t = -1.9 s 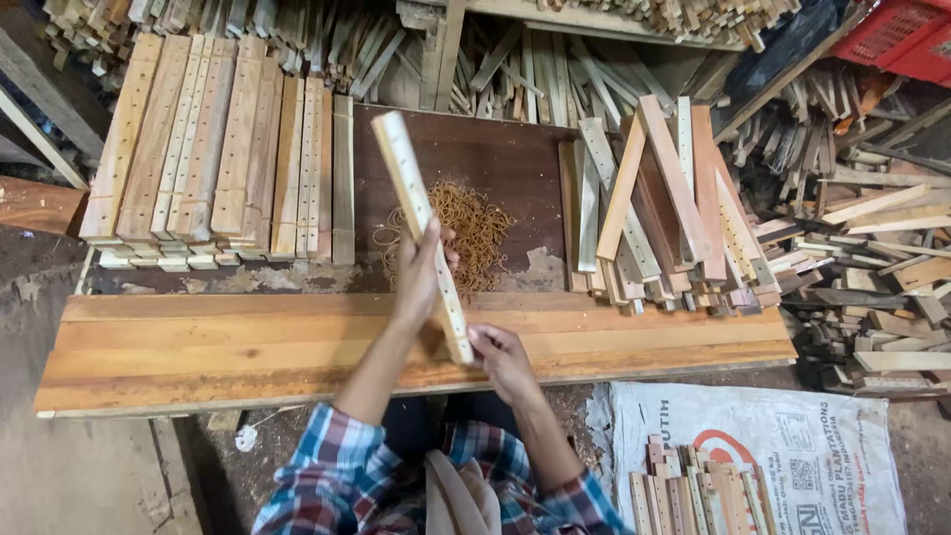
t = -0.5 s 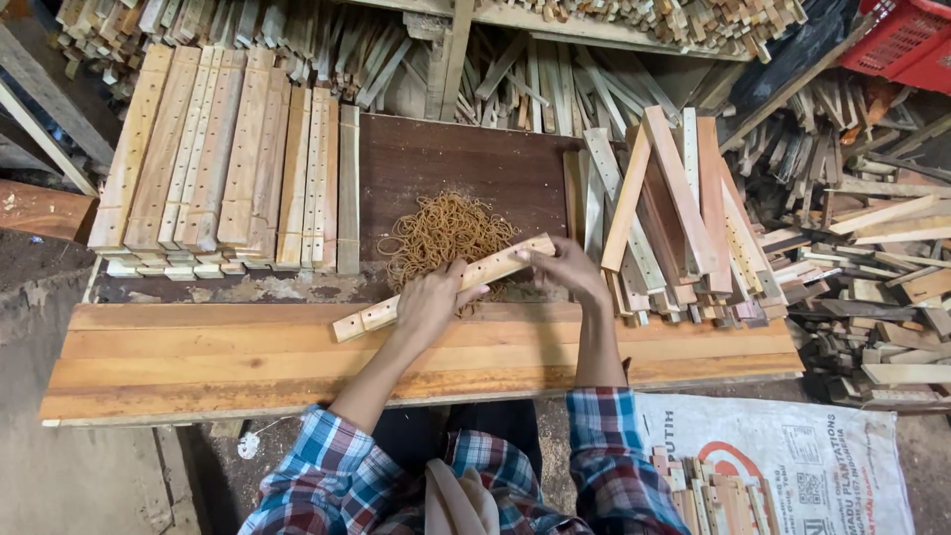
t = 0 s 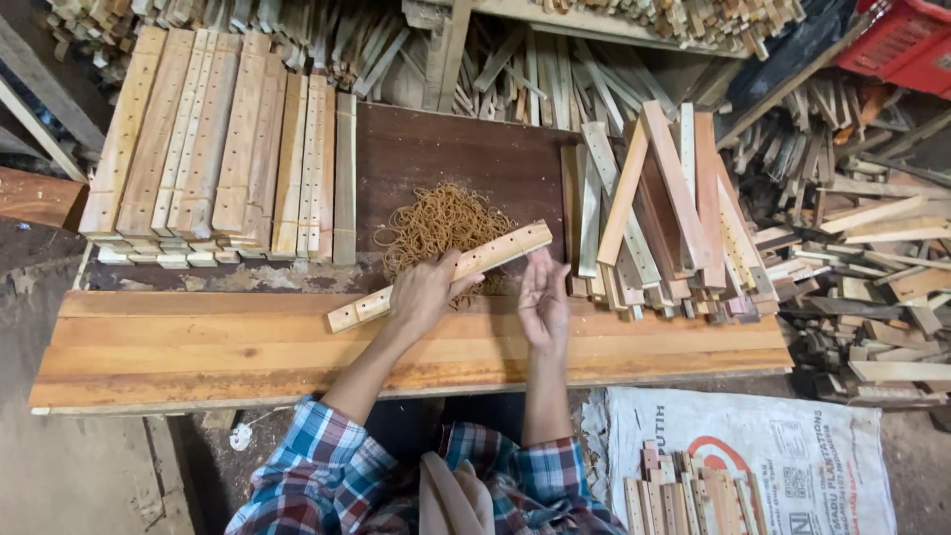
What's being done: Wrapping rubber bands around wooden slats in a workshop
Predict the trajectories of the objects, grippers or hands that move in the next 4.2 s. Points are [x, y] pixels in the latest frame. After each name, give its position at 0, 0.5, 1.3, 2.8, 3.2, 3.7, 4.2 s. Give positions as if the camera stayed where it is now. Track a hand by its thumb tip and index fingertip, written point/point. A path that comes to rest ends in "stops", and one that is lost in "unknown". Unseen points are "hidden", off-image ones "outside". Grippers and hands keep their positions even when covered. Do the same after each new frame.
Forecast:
tan drilled wooden slat bundle: [438, 276] [449, 298] [340, 171] stops
yellow and pale wooden slat bundle: [623, 195] [623, 195] [623, 195] [625, 190] [620, 211] [515, 254] [409, 313]
left hand: [476, 282]/[457, 275] [485, 313]/[468, 298] [364, 173]/[361, 180] [619, 238]/[613, 218] [630, 231]/[609, 219] [499, 298]/[497, 265] [405, 333]/[411, 322]
right hand: [565, 264]/[549, 253] [535, 270]/[529, 263] [336, 234]/[347, 212] [624, 261]/[643, 238] [620, 266]/[638, 255] [558, 289]/[552, 283] [525, 290]/[523, 282]

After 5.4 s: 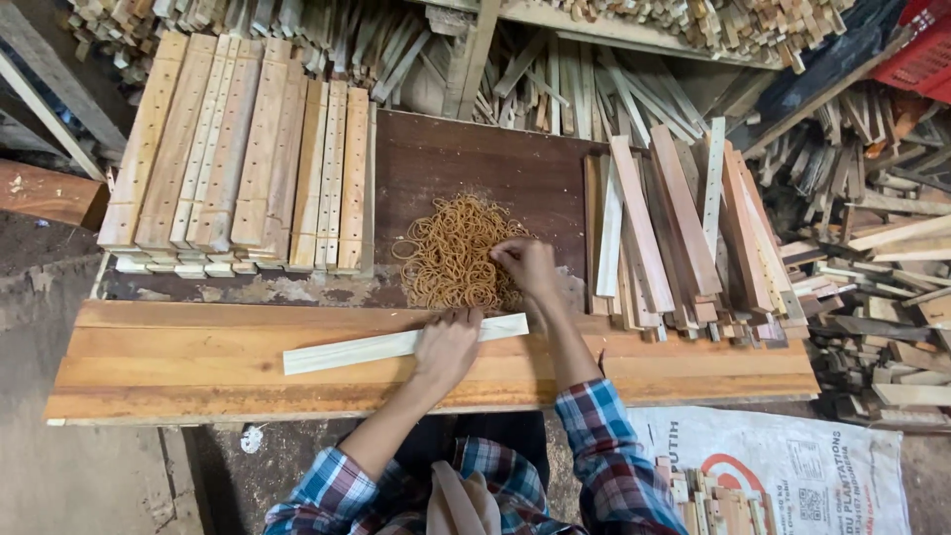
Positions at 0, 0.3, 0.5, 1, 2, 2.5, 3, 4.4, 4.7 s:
yellow and pale wooden slat bundle: [406, 343] [404, 341] [403, 340] [403, 333] [401, 326] [398, 338] [458, 295] [456, 258] [461, 261]
left hand: [468, 346]/[473, 326] [470, 346]/[472, 325] [471, 346]/[473, 323] [475, 336]/[470, 315] [474, 322]/[485, 296] [467, 337]/[484, 324] [509, 372]/[528, 294] [485, 265]/[475, 250] [491, 270]/[483, 252]
right hand: [493, 257]/[491, 253] [539, 251]/[538, 262] [540, 278]/[525, 265] [528, 303]/[519, 283] [542, 320]/[520, 301] [508, 320]/[511, 324] [538, 359]/[533, 354] [504, 265]/[503, 255] [506, 264]/[505, 266]

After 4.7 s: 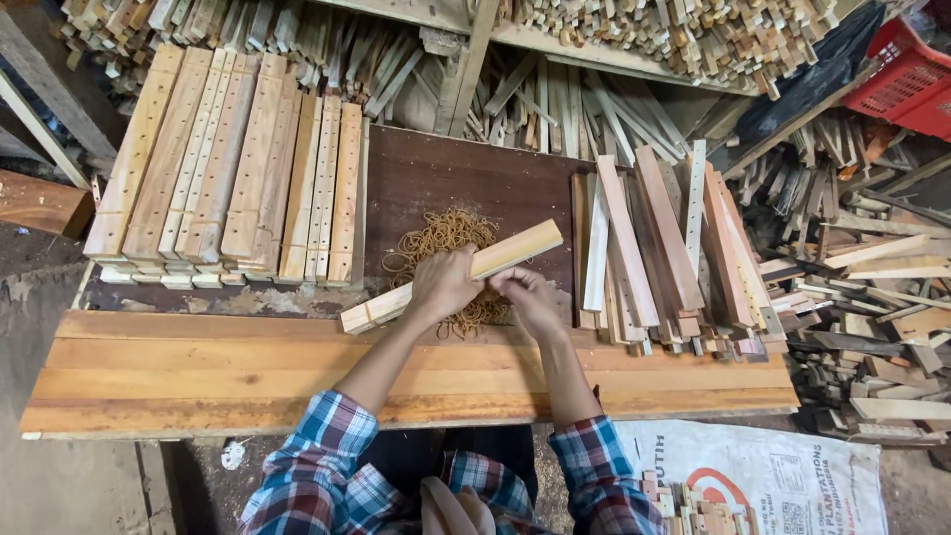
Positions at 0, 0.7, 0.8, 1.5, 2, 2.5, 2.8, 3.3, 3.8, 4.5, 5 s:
yellow and pale wooden slat bundle: [452, 276] [443, 295] [448, 295] [441, 324] [424, 304] [329, 164] [308, 173] [304, 160] [297, 167] stops
white and pink wooden slat bundle: [611, 242] [611, 242] [611, 242] [611, 242] [611, 242] [611, 242] [611, 242] [611, 242] [610, 233] [605, 244] [591, 261]
left hand: [481, 286]/[473, 268] [492, 305]/[476, 282] [494, 305]/[476, 284] [496, 335]/[472, 318] [472, 299]/[452, 277] [335, 165]/[308, 122] [318, 157]/[314, 147] [337, 151]/[335, 138] [574, 279]/[572, 265] [588, 272]/[579, 270] [587, 305]/[566, 293]
right hand: [496, 280]/[495, 282] [537, 260]/[533, 249] [533, 264]/[530, 257] [543, 290]/[536, 283] [515, 288]/[500, 265] [325, 216]/[322, 201] [327, 198]/[328, 190] [351, 203]/[347, 188] [582, 287]/[603, 270] [612, 293]/[624, 278] [575, 311]/[580, 300]

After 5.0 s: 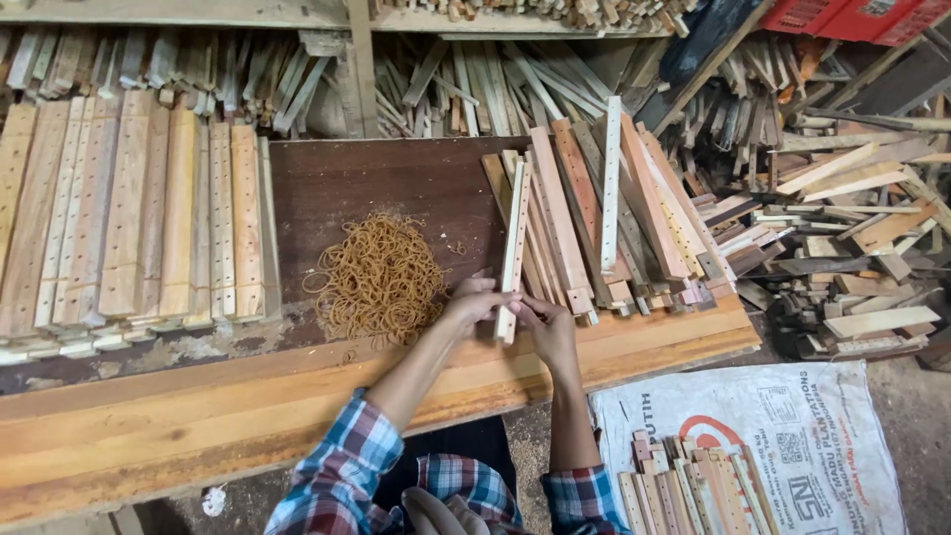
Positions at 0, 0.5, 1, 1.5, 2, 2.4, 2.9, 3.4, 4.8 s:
white and pink wooden slat bundle: [514, 250] [400, 332] [378, 345] [338, 370] [331, 383] [334, 382] [330, 384] [318, 374] [375, 265]
left hand: [520, 295]/[504, 284] [327, 384]/[336, 358] [298, 405]/[307, 377] [394, 390]/[381, 341] [413, 377]/[401, 354] [416, 378]/[403, 354] [412, 380]/[401, 347] [400, 363]/[391, 340] [377, 280]/[382, 271]
right hand: [505, 304]/[510, 292] [503, 288]/[489, 282] [471, 305]/[468, 292] [459, 326]/[459, 312] [413, 295]/[411, 290] [426, 277]/[426, 273] [457, 329]/[462, 317] [430, 406]/[449, 409] [404, 361]/[401, 344]

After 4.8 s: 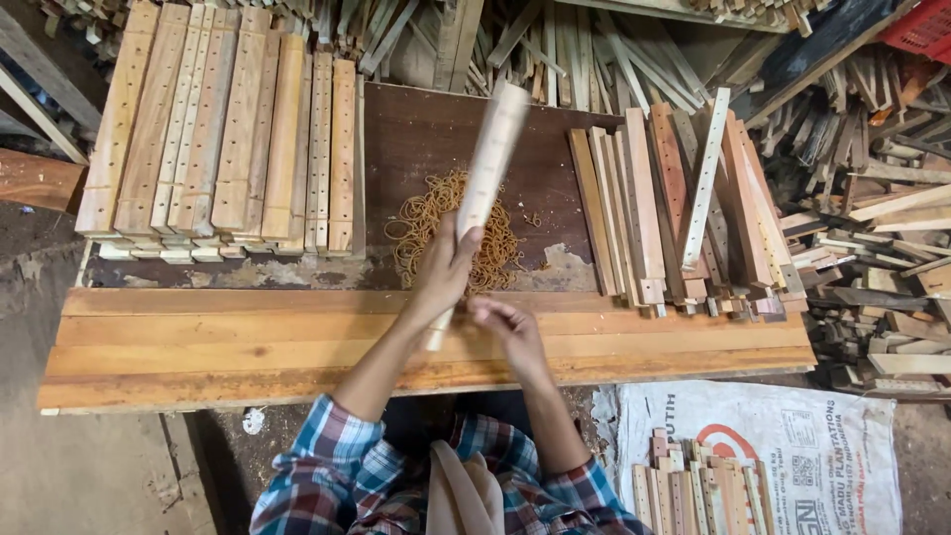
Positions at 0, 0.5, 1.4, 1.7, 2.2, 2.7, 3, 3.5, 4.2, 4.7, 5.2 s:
white and pink wooden slat bundle: [475, 213] [439, 284] [396, 291] [398, 295] [402, 306] [405, 300] [397, 291] [408, 311] [395, 239] [313, 139] [311, 137]
left hand: [476, 227]/[473, 221] [461, 301]/[456, 275] [460, 282]/[450, 261] [465, 290]/[456, 262] [473, 312]/[461, 286] [479, 310]/[467, 285] [471, 293]/[458, 268] [475, 323]/[469, 298] [420, 267]/[441, 260] [335, 176]/[336, 164] [405, 189]/[399, 157]
right hand: [476, 313]/[473, 296] [566, 257]/[558, 240] [508, 269]/[509, 262] [541, 261]/[533, 263] [521, 280]/[511, 259] [490, 291]/[486, 276] [513, 372]/[482, 379] [516, 282]/[502, 268] [451, 322]/[449, 280] [316, 218]/[321, 192] [421, 239]/[429, 216]

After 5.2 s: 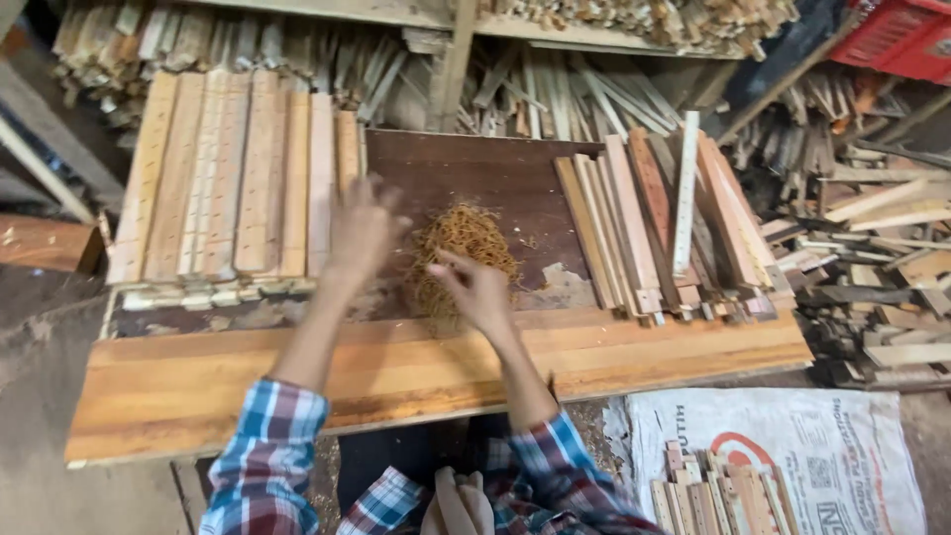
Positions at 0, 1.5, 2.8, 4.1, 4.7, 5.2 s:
pale pink wooden slat bundle: [600, 233] [624, 245] [428, 336] [411, 348] [406, 329] [413, 350]
left hand: [410, 226]/[403, 197] [613, 261]/[611, 276] [449, 362]/[455, 316] [476, 351]/[467, 328] [468, 324]/[454, 304] [479, 353]/[471, 333]
right hand: [430, 271]/[435, 249] [618, 307]/[626, 294] [540, 295]/[533, 288] [537, 281]/[545, 271] [547, 355]/[528, 406] [512, 315]/[509, 311]

